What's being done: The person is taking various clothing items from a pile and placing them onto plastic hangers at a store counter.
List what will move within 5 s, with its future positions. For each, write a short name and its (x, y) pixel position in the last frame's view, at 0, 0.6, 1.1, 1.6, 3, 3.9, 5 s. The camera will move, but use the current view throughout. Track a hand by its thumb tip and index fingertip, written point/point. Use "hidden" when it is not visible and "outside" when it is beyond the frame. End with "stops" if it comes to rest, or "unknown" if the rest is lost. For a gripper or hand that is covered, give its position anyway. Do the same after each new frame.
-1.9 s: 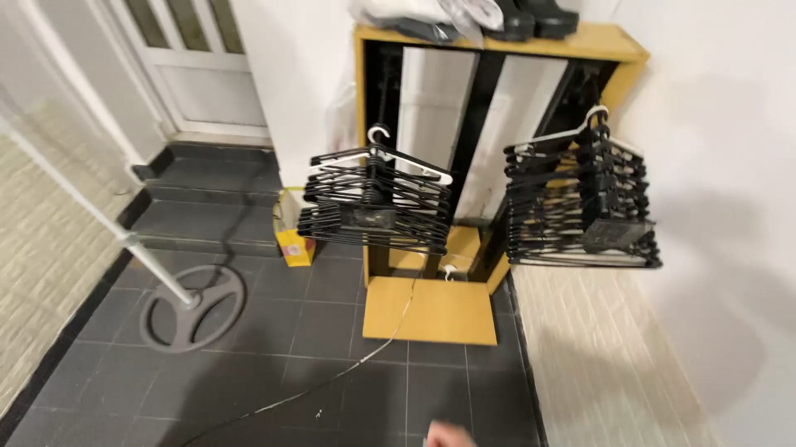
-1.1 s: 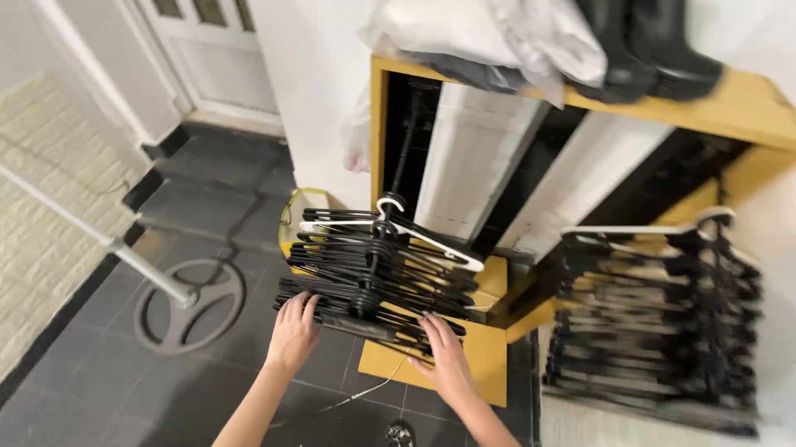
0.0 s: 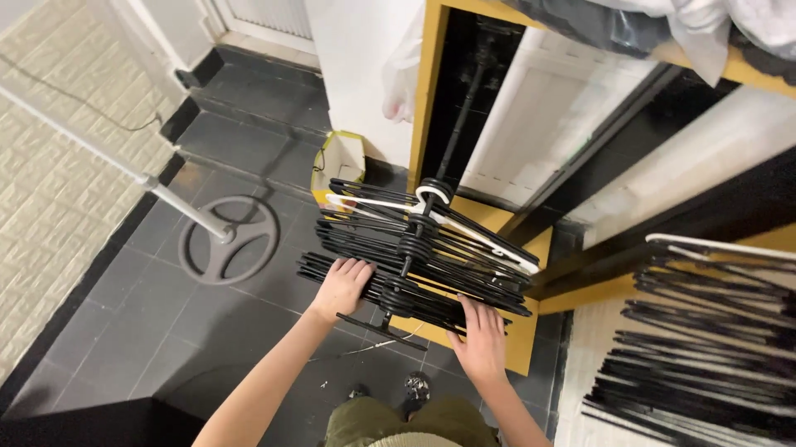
bunch of black plastic hangers: (400, 296) (385, 289) (350, 367) outside outside outside outside
left hand: (367, 282)/(374, 270) (339, 290)/(357, 266) (316, 372)/(324, 348) outside outside outside outside
right hand: (449, 328)/(461, 297) (433, 332)/(439, 295) (395, 381)/(389, 345) outside outside outside unknown

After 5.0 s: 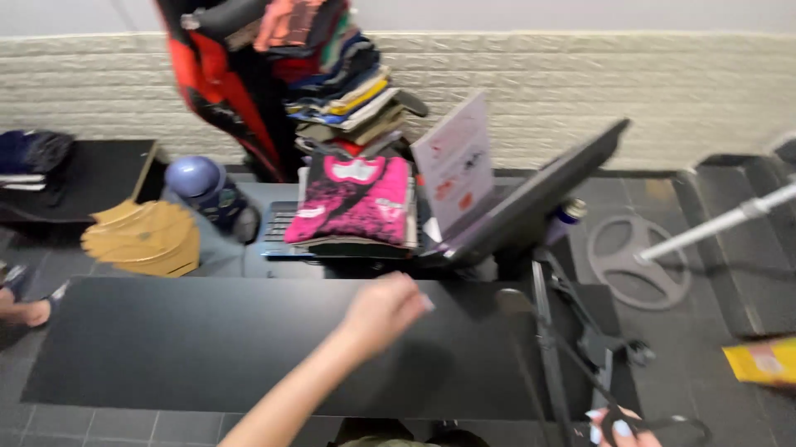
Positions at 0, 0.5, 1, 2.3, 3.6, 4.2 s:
black plastic hanger: hidden hidden (553, 396) (517, 424) outside outside
pink and black jersey: (352, 201) (349, 201) (343, 234) (322, 422) outside outside
left hand: (424, 301)/(414, 300) (357, 244)/(361, 217) (339, 253)/(345, 243) (256, 386)/(240, 406) outside outside

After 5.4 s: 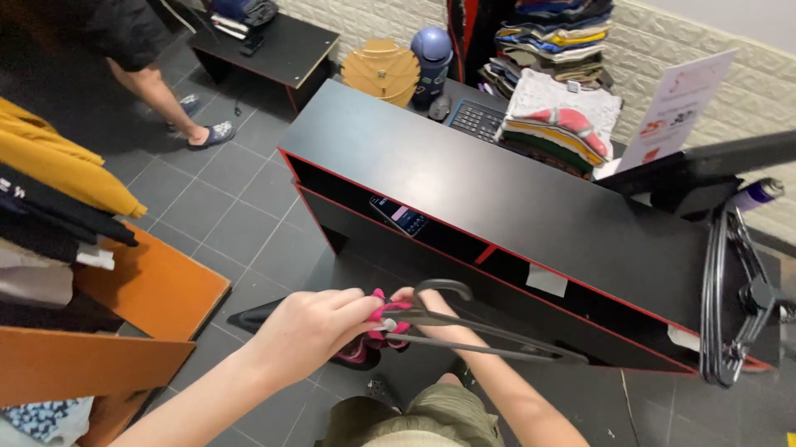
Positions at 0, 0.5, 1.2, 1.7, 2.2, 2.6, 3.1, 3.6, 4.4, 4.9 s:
black plastic hanger: (442, 323) (353, 312) (393, 281) (416, 271) (440, 269) (396, 293) (344, 229) (441, 19) (451, 104) (447, 107)
pink and black jersey: (361, 333) (387, 336) (384, 327) (382, 312) (352, 307) (366, 324) (344, 285) (367, 129) (393, 129) (389, 131)
left hand: (376, 320)/(370, 313) (298, 328)/(308, 307) (357, 307)/(361, 289) (283, 299)/(283, 272) (208, 287)/(222, 275) (272, 312)/(270, 314) (217, 259)/(216, 234) (292, 243)/(284, 254) (271, 196)/(263, 180) (330, 170)/(335, 161)
right hand: (395, 307)/(387, 308) (508, 323)/(485, 308) (437, 309)/(443, 307) (431, 272)/(426, 269) (465, 277)/(459, 274) (418, 305)/(408, 294) (457, 254)/(479, 270) (490, 78)/(482, 94) (475, 139)/(474, 148) (471, 147)/(482, 143)

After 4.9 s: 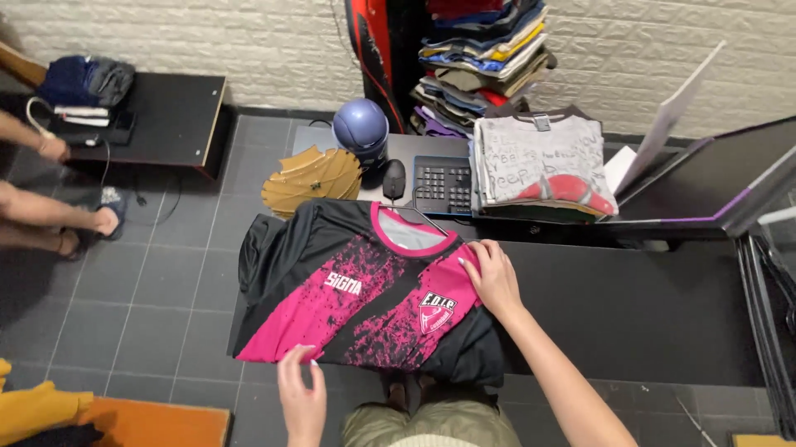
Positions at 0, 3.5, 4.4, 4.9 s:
black plastic hanger: hidden hidden (794, 380) outside
grey printed T-shirt: (544, 161) (611, 168) (551, 299) (601, 314)
left hand: (310, 365)/(311, 349) (588, 168)/(586, 164) (512, 269)/(503, 257) (589, 321)/(591, 324)

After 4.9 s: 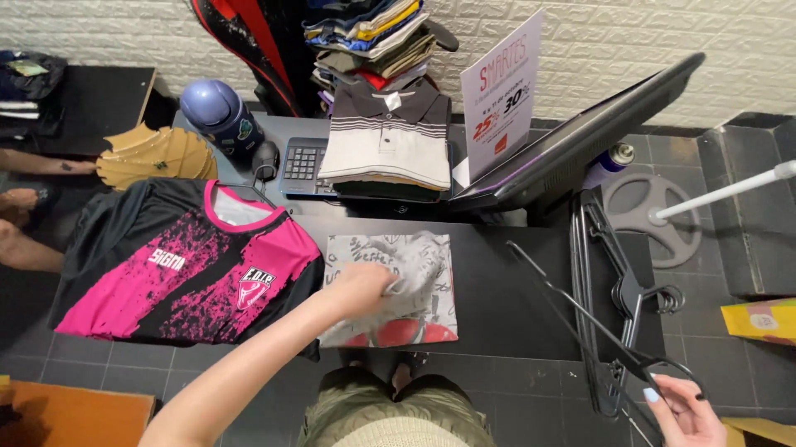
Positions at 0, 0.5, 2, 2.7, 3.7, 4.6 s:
black plastic hanger: (616, 354) (683, 390) (475, 445) outside outside outside
grey printed T-shirt: (392, 288) (456, 239) outside outside outside outside
left hand: (381, 295)/(378, 298) (330, 246)/(334, 218) outside outside outside outside
right hand: (651, 395)/(656, 382) (717, 426)/(726, 412) (504, 443)/(494, 432) outside outside outside

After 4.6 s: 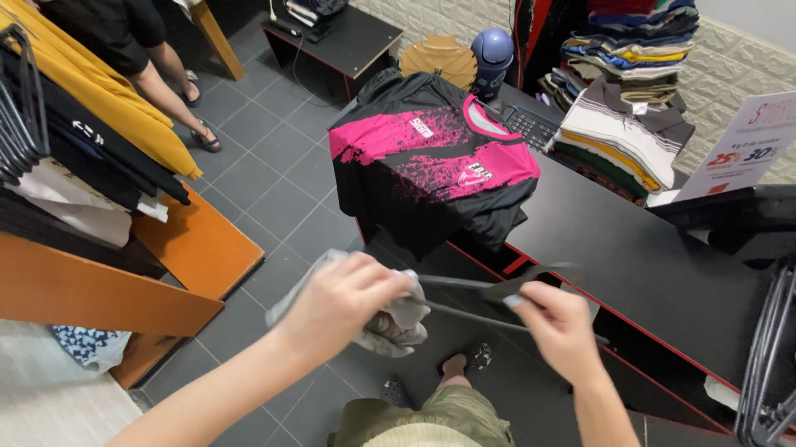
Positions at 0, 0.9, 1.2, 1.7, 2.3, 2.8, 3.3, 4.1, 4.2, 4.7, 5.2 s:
black plastic hanger: (498, 298) (498, 299) (470, 305) (447, 300) (383, 309) (384, 312) (412, 307) (429, 303) (427, 309) (365, 287) (425, 28)
grey printed T-shirt: (379, 317) (395, 322) (398, 337) (387, 330) (405, 336) (385, 348) (391, 354) (420, 326) (420, 329) (360, 329) (357, 175)
left hand: (390, 287)/(404, 287) (352, 286)/(368, 298) (404, 307)/(406, 304) (377, 306)/(383, 299) (318, 324)/(332, 308) (343, 325)/(349, 314) (373, 319)/(382, 306) (306, 323)/(312, 298) (321, 320)/(330, 311) (257, 290)/(256, 272) (342, 300)/(341, 282)
right hand: (510, 302)/(515, 313) (513, 302)/(516, 309) (493, 301)/(493, 312) (422, 338)/(434, 326) (551, 308)/(501, 304) (487, 324)/(490, 312) (422, 310)/(417, 280) (441, 273)/(437, 277) (433, 278)/(429, 282) (448, 296)/(466, 303) (505, 95)/(511, 111)

